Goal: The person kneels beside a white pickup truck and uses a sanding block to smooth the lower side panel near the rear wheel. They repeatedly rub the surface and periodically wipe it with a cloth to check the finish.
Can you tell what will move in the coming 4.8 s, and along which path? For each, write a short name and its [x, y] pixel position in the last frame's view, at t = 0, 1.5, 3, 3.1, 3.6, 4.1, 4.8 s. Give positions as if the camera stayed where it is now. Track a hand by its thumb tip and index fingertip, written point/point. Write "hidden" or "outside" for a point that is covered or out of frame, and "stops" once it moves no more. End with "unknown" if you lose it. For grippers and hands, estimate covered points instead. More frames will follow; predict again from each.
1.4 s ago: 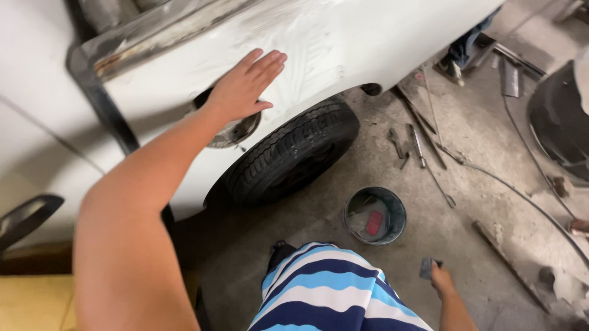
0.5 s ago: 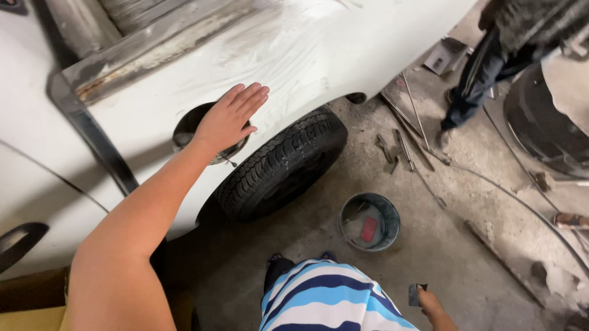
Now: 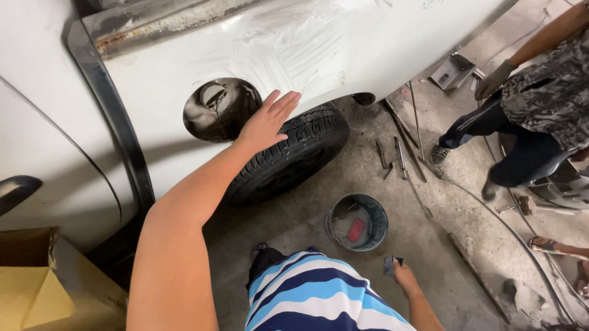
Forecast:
dark grey sandpaper pad: [392, 266] [386, 280] [386, 299] [386, 298] [382, 301] [380, 301] [379, 295]
left hand: [287, 129]/[295, 89] [294, 217]/[293, 196] [256, 268]/[249, 263] [255, 268]/[249, 262] [254, 269]/[248, 263] [254, 270]/[249, 264] [259, 274]/[252, 266]
right hand: [391, 252]/[385, 261] [383, 260]/[379, 267] [383, 286]/[379, 293] [382, 285]/[379, 292] [380, 288]/[376, 296] [375, 286]/[371, 293] [372, 283]/[370, 289]

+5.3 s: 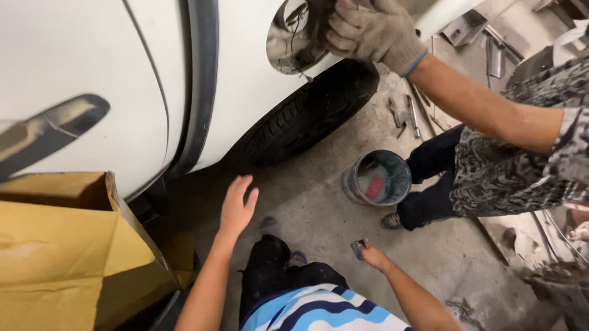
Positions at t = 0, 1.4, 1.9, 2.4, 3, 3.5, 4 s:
dark grey sandpaper pad: [359, 248] [292, 230] [293, 229] [298, 223] [361, 223] hidden hidden
green plastic bucket: [378, 178] [378, 178] [378, 178] [378, 178] [349, 255] [340, 253] [329, 262]
left hand: [256, 192]/[250, 178] [256, 201]/[247, 196] [277, 182]/[272, 176] [287, 170]/[281, 154] [266, 181]/[268, 172] [231, 209]/[231, 199] [245, 211]/[238, 203]
right hand: [356, 242]/[357, 252] [295, 227]/[291, 226] [295, 226]/[291, 228] [303, 222]/[300, 221] [355, 221]/[364, 219] [345, 228]/[353, 230] [329, 245]/[332, 246]

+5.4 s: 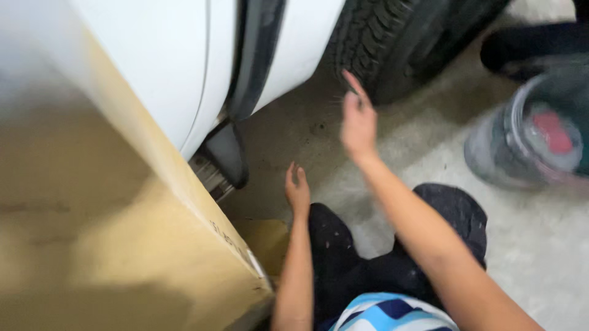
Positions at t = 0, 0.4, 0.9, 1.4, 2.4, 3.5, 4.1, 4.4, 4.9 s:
dark grey sandpaper pad: [351, 88] [299, 93] [287, 84] [270, 48] [271, 75] [282, 45] [282, 31] [287, 41] [268, 56]
left hand: [305, 169]/[296, 162] [321, 179]/[313, 171] [323, 184]/[325, 181] [323, 189]/[327, 187] [318, 188]/[326, 190] [317, 185]/[321, 184] [316, 185]/[319, 182] stops
right hand: [354, 95]/[351, 80] [285, 82]/[305, 60] [278, 68]/[301, 48] [259, 61]/[279, 42] [272, 74]/[296, 50] [267, 72]/[286, 47] [264, 66]/[285, 44] [271, 63]/[295, 41] [257, 78]/[274, 51]

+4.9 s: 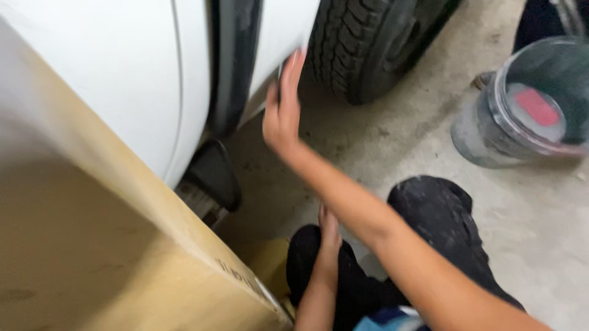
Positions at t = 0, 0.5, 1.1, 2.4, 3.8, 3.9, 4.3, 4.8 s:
dark grey sandpaper pad: [283, 69] [289, 80] [283, 67] [297, 122] [197, 200] [188, 170] [195, 155] [187, 165]
left hand: [335, 191]/[333, 187] [337, 188]/[335, 187] [335, 190]/[338, 185] [332, 187]/[340, 183] [209, 190]/[190, 198] [202, 167]/[181, 185] [197, 154]/[176, 157] [200, 172]/[181, 181]
right hand: [274, 92]/[291, 64] [285, 85]/[308, 51] [267, 86]/[289, 62] [301, 118]/[302, 102] [387, 185]/[385, 179] [383, 190]/[381, 184] [387, 183]/[387, 176] [389, 182]/[389, 174]

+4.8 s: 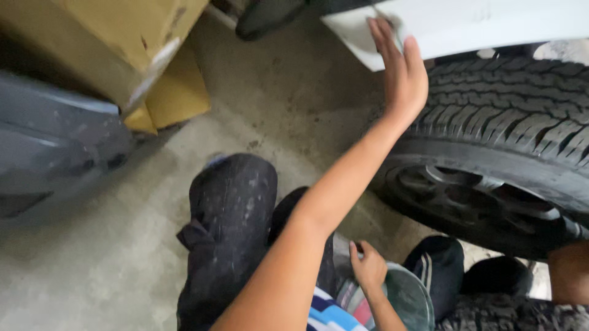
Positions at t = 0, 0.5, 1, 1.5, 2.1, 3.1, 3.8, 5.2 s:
dark grey sandpaper pad: [390, 28] [346, 23] [398, 20] [373, 33] [379, 51] [360, 35] [375, 37] hidden
left hand: [390, 41]/[362, 25] [369, 23]/[344, 17] [402, 22]/[384, 8] [395, 33]/[381, 27] [398, 47]/[416, 49] [393, 31]/[367, 22] [403, 43]/[401, 40] [373, 69]/[367, 62]
right hand: [351, 243]/[356, 241] [356, 246]/[359, 246] [359, 241]/[363, 243] [359, 242]/[364, 243] [363, 247]/[366, 248] [365, 245]/[370, 245] [364, 246]/[368, 247] [346, 269]/[352, 263]

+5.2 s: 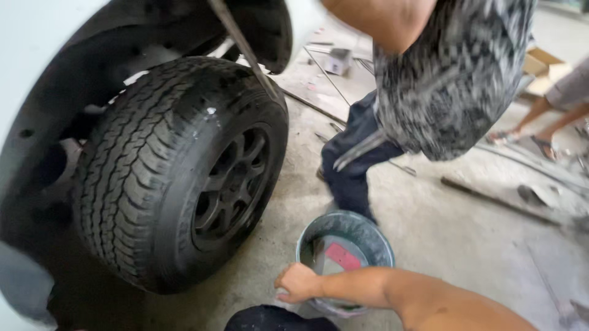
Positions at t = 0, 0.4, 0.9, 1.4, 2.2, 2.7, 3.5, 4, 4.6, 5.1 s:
dark grey sandpaper pad: hidden [9, 240] [12, 195] [27, 184] [9, 187] [4, 190] [101, 189] [103, 200] [115, 158] [119, 176]
left hand: [34, 257]/[31, 243] [13, 235]/[3, 230] [29, 175]/outside [33, 202]/[69, 189] [59, 167]/[17, 182] [24, 190]/outside [130, 256]/[135, 248] [137, 251]/[143, 244] [134, 257]/[138, 249] [132, 259]/[135, 249]
right hand: [281, 298]/[279, 287] [264, 265]/[264, 255] [261, 262]/[261, 255] [265, 256]/[266, 250] [261, 263]/[263, 255] [263, 260]/[264, 252] [145, 171]/[73, 175] [118, 178]/[70, 184] [132, 150]/[81, 154] [132, 157]/[81, 167]

